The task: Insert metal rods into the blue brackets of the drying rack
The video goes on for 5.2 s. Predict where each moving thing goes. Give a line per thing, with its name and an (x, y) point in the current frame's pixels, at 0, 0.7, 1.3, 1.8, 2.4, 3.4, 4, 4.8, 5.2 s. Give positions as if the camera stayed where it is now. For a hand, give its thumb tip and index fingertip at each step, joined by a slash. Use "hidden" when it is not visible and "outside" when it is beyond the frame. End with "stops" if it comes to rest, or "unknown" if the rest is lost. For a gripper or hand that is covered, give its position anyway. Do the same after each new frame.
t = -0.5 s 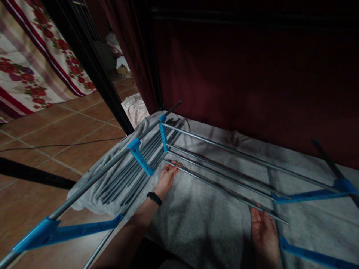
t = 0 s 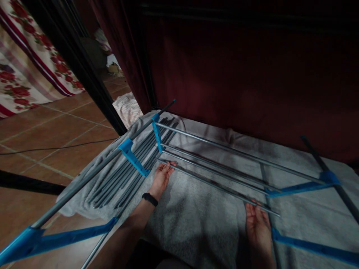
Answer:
gray metal rod: (211, 183) (208, 181) (207, 180) (207, 180) (206, 181) (209, 184) (209, 184) (221, 188) (215, 182)
left hand: (171, 164)/(169, 165) (169, 163)/(168, 164) (167, 162)/(168, 163) (167, 162)/(169, 161) (166, 161)/(169, 162) (169, 161)/(167, 163) (161, 160)/(158, 160) (186, 168)/(183, 168) (199, 175)/(195, 174)
right hand: (257, 209)/(257, 207) (262, 206)/(262, 209) (260, 206)/(260, 206) (263, 206)/(261, 207) (260, 205)/(260, 207) (272, 213)/(264, 210) unknown

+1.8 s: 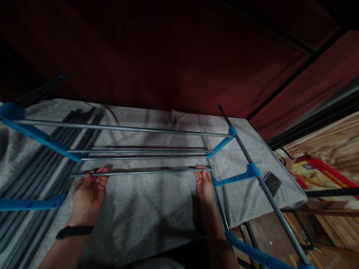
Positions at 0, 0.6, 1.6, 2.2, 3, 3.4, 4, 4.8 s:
gray metal rod: (154, 172) (152, 174) (158, 175) (158, 174) (169, 173) (162, 170) stops
left hand: (92, 174)/(94, 172) (90, 174)/(93, 174) (92, 172)/(92, 176) (77, 176)/(74, 178) (122, 171)/(120, 171) (140, 172)/(137, 172) (149, 174)/(145, 172) (157, 174)/(155, 172)
right hand: (204, 170)/(204, 171) (203, 170)/(203, 172) (211, 171)/(207, 172) unknown

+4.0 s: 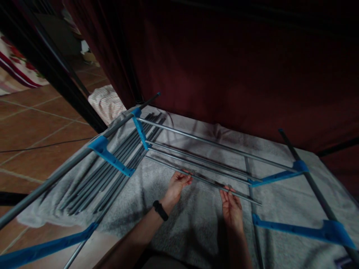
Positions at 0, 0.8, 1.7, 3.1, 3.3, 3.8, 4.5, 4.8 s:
gray metal rod: (200, 178) (202, 179) (182, 157) (237, 145) (230, 172) (222, 179) (198, 177) (192, 178)
left hand: (192, 177)/(188, 174) (201, 179)/(198, 177) (191, 164)/(188, 157) (196, 171)/(204, 163) (188, 173)/(198, 168) (177, 174)/(186, 169) (171, 175)/(182, 172) (171, 175)/(181, 172)
right hand: (230, 194)/(232, 192) (233, 195)/(233, 195) (235, 194)/(232, 190) (214, 196)/(213, 191) (216, 196)/(215, 191) unknown

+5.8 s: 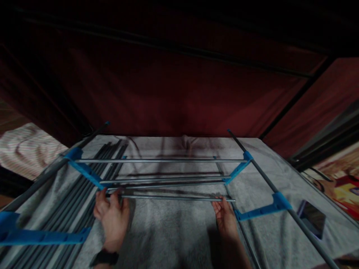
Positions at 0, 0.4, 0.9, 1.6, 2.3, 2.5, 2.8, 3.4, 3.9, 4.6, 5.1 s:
gray metal rod: (171, 198) (171, 197) (172, 199) (173, 201) (174, 202) (175, 203) (176, 201) (174, 201) (176, 202) (179, 203) (179, 204)
left hand: (126, 197)/(122, 190) (119, 197)/(116, 190) (117, 197)/(109, 193) (117, 203)/(102, 205) (144, 204)/(138, 212) (144, 204)/(137, 212) (142, 205)/(137, 213) (143, 205)/(139, 210) (148, 206)/(141, 210) (153, 205)/(146, 214) (153, 207)/(145, 212)

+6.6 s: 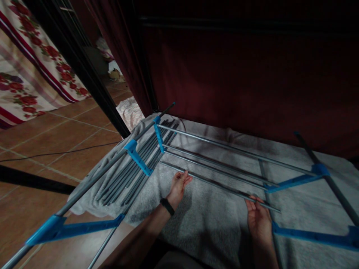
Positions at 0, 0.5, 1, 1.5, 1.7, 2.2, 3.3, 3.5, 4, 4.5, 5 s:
left hand: (189, 171)/(184, 177) (190, 172)/(185, 176) (190, 173)/(184, 177) (190, 172)/(183, 175) (189, 172)/(183, 175) (189, 172)/(184, 174) (189, 171)/(183, 174) (188, 171)/(183, 174) (177, 169)/(175, 168) (169, 166)/(166, 162) (168, 169)/(170, 162)

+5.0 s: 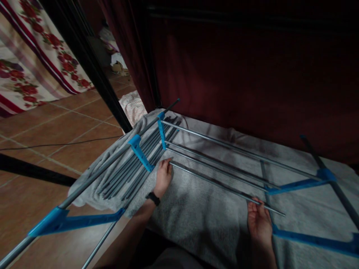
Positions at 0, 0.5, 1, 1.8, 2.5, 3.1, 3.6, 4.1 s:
gray metal rod: (219, 185) (220, 187) (219, 187) (219, 187) (211, 182) stops
left hand: (170, 166)/(172, 159) (169, 170)/(174, 164) (184, 177)/(191, 171) (186, 178)/(193, 173) (184, 176)/(190, 171) (180, 172)/(185, 167) (180, 171)/(183, 167) (177, 166)/(174, 160)

